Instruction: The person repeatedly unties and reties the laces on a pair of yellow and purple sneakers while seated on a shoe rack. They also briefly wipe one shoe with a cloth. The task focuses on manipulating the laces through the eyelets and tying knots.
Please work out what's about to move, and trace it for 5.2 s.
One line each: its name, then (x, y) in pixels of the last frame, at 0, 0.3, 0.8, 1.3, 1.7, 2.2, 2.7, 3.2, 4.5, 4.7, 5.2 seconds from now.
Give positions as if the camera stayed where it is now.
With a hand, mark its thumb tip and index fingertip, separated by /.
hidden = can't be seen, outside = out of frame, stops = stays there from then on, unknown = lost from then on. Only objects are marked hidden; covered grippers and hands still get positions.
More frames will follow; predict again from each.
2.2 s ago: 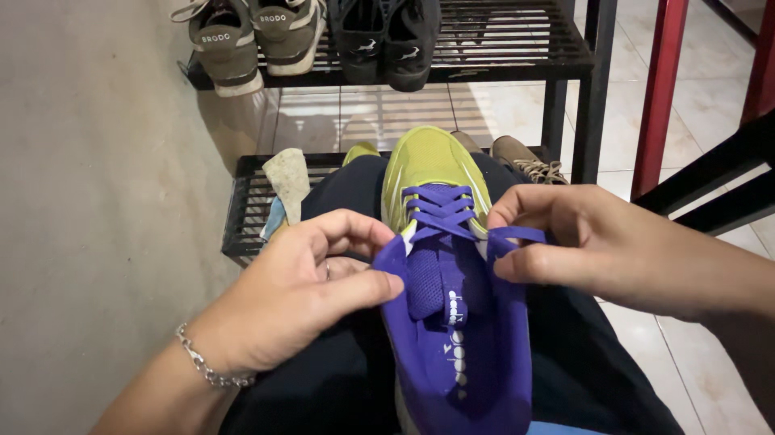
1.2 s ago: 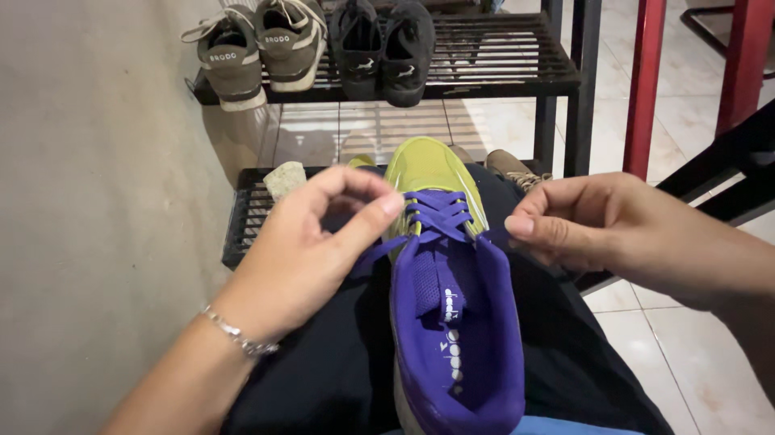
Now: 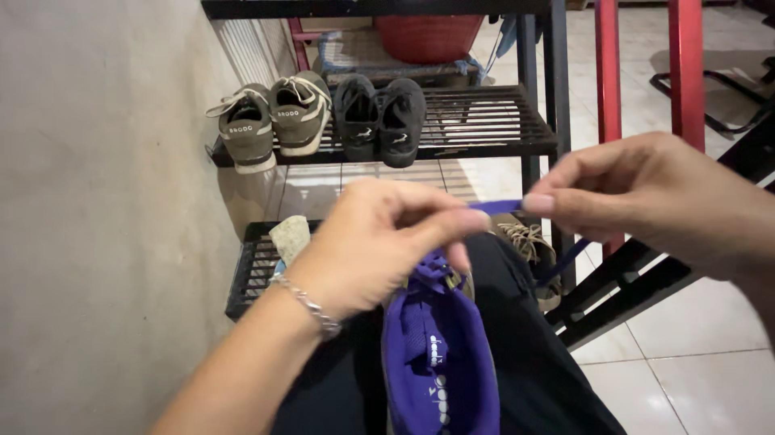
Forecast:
purple shoelace: (487, 210) (428, 221) (533, 190) (569, 203) (492, 201) (440, 249) (390, 248) (400, 247) (403, 248) (399, 249) (397, 244)
left hand: (470, 221)/(481, 226) (370, 183)/(383, 199) (554, 215)/(545, 209) (583, 243)/(580, 256) (505, 237)/(502, 216) (414, 296)/(363, 300) (385, 310)/(389, 312) (373, 318)/(387, 311) (364, 303)/(386, 314) (371, 308)/(388, 316) (371, 295)/(385, 300)
right hand: (543, 206)/(549, 218) (608, 182)/(607, 202) (567, 175)/(560, 174) (632, 92)/(591, 127) (508, 185)/(497, 188) (462, 172)/(429, 182) (399, 289)/(394, 303) (400, 309)/(397, 316) (399, 311)/(401, 315) (398, 310)/(403, 320) (401, 305)/(410, 291)

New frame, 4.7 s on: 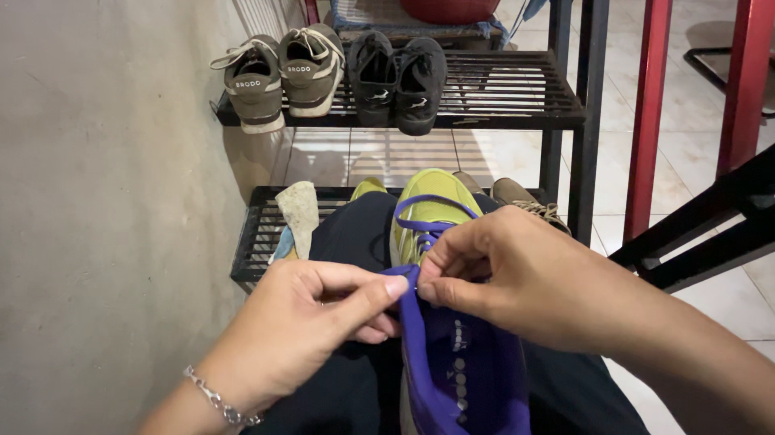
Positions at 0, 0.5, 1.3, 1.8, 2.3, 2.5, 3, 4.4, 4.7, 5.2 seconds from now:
yellow and purple sneaker: (451, 317) (451, 309) (452, 299) (455, 293) (455, 293) (454, 291) (455, 294) (453, 301) (454, 304) (454, 296)
purple shoelace: (426, 227) (422, 222) (441, 249) (442, 251) (445, 250) (435, 251) (445, 249) (434, 242) (429, 243) (449, 249)
left hand: (393, 289)/(408, 298) (392, 274)/(405, 280) (325, 254)/(340, 257) (302, 247)/(297, 244) (364, 261)/(373, 265) (225, 217)/(234, 192) (406, 287)/(418, 263) (395, 266)/(389, 256) (426, 307)/(394, 284) (430, 309)/(403, 291)
right hand: (422, 292)/(426, 303) (424, 287)/(433, 273) (466, 310)/(465, 240) (458, 314)/(474, 215) (462, 314)/(476, 196) (467, 314)/(483, 201) (500, 254)/(481, 246) (448, 293)/(451, 283) (446, 280)/(450, 265) (477, 287)/(499, 250)

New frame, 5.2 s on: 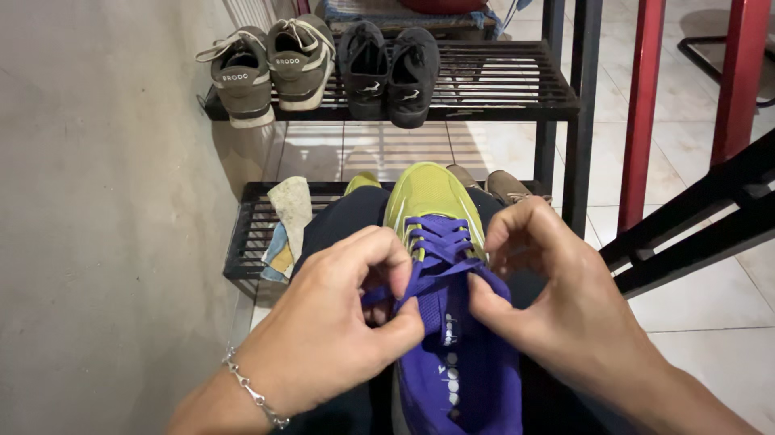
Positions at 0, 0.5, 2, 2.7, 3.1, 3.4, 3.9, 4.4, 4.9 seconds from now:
purple shoelace: (441, 249) (441, 248) (439, 242) (424, 244) (437, 250) (440, 246) (438, 246) (449, 239) (436, 237)
left hand: (421, 311)/(394, 293) (400, 286)/(400, 285) (396, 279)/(389, 313) (423, 289)/(407, 280) (399, 270)/(390, 299) (381, 248)/(390, 263) (397, 253)/(391, 286) (446, 282)/(437, 275) (426, 244)/(431, 274)
right hand: (469, 286)/(491, 249) (466, 286)/(466, 266) (457, 281)/(470, 322) (443, 278)/(443, 282) (454, 306)/(451, 287) (470, 301)/(466, 262) (493, 256)/(477, 251) (497, 234)/(484, 247) (467, 257)/(447, 258)

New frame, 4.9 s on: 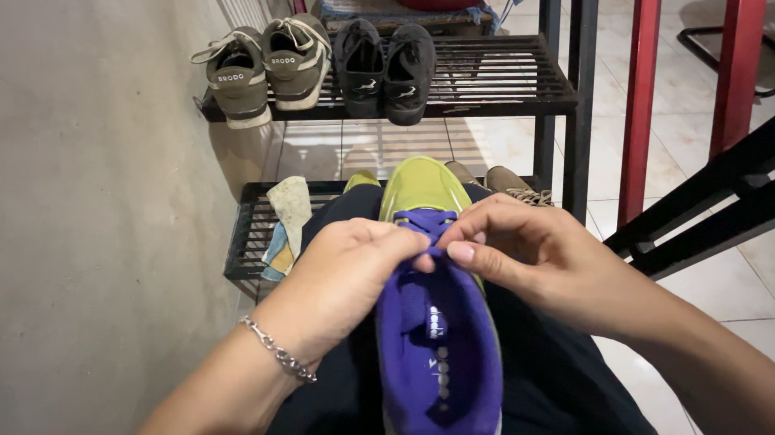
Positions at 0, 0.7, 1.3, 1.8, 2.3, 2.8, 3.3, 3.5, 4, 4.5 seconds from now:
yellow and purple sneaker: (436, 292) (437, 302) (441, 294) (438, 291) (442, 296) (445, 305) stops
purple shoelace: (430, 234) (415, 237) (428, 244) (433, 246) (429, 245) (373, 216) (390, 233) (368, 262) (388, 241) (404, 250)
left hand: (420, 242)/(426, 272) (394, 277)/(387, 269) (385, 264)/(398, 291) (414, 292)/(409, 274) (369, 246)/(373, 243) (337, 185)/(338, 177) (291, 162)/(287, 161) (365, 217)/(361, 203) (318, 265)/(310, 253) (335, 202)/(354, 183)
right hand: (461, 254)/(442, 256) (425, 290)/(435, 279) (455, 261)/(477, 242) (482, 292)/(460, 245) (464, 267)/(460, 236) (373, 239)/(354, 197) (381, 202)/(373, 179) (354, 200)/(334, 196) (437, 121)/(423, 130) (406, 186)/(404, 170)

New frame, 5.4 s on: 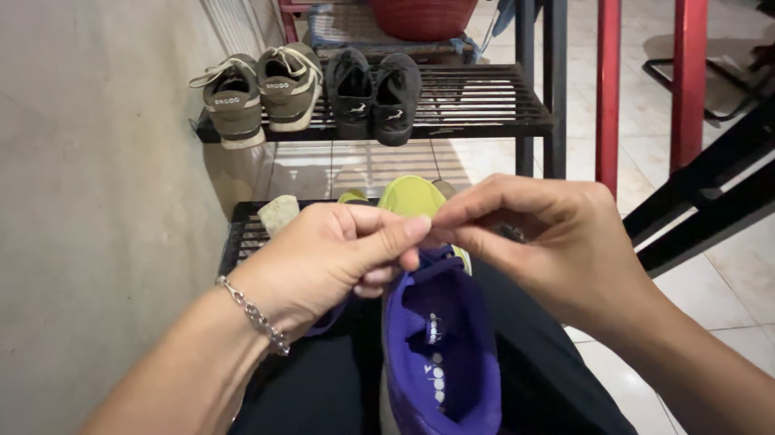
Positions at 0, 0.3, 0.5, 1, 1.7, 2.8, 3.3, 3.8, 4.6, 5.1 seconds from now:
purple shoelace: (434, 259) (445, 245) (436, 234) (439, 236) (439, 233) (434, 236) (442, 235) (427, 257) (430, 262) (428, 264)
left hand: (419, 222)/(417, 256) (444, 247)/(441, 258) (459, 264)/(444, 273) (460, 277)/(439, 288) (463, 266)/(450, 280) (471, 271)/(453, 280) (469, 268)/(453, 261) (433, 335)/(365, 191) (402, 275)/(385, 258) (347, 226)/(371, 250)
right hand: (456, 236)/(442, 220) (460, 290)/(480, 276) (478, 291)/(480, 291) (496, 270)/(477, 280) (487, 260)/(475, 283) (492, 264)/(475, 280) (513, 258)/(505, 278) (488, 264)/(468, 275) (503, 264)/(486, 269) (525, 285)/(550, 296)

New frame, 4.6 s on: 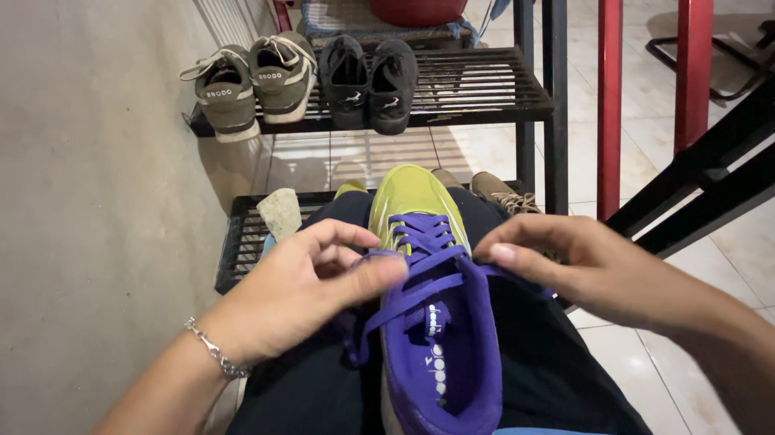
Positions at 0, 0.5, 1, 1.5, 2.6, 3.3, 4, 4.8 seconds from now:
yellow and purple sneaker: (432, 297) (432, 297) (432, 297) (432, 297) (432, 295) (430, 293) (430, 290) (426, 281)
purple shoelace: (424, 254) (423, 256) (421, 253) (427, 251) (435, 236) (435, 235) (424, 243) (423, 243)
left hand: (394, 268)/(379, 250) (338, 218)/(364, 243) (350, 247)/(381, 270) (351, 270)/(382, 261) (435, 260)/(423, 270) (433, 258)/(407, 250) (393, 252)/(389, 272) (421, 279)/(400, 226)
right hand: (498, 255)/(482, 261) (523, 275)/(549, 287) (484, 271)/(474, 273) (523, 277)/(554, 284) (501, 277)/(477, 277) (503, 268)/(500, 273) (494, 252)/(481, 279) (474, 261)/(463, 277)

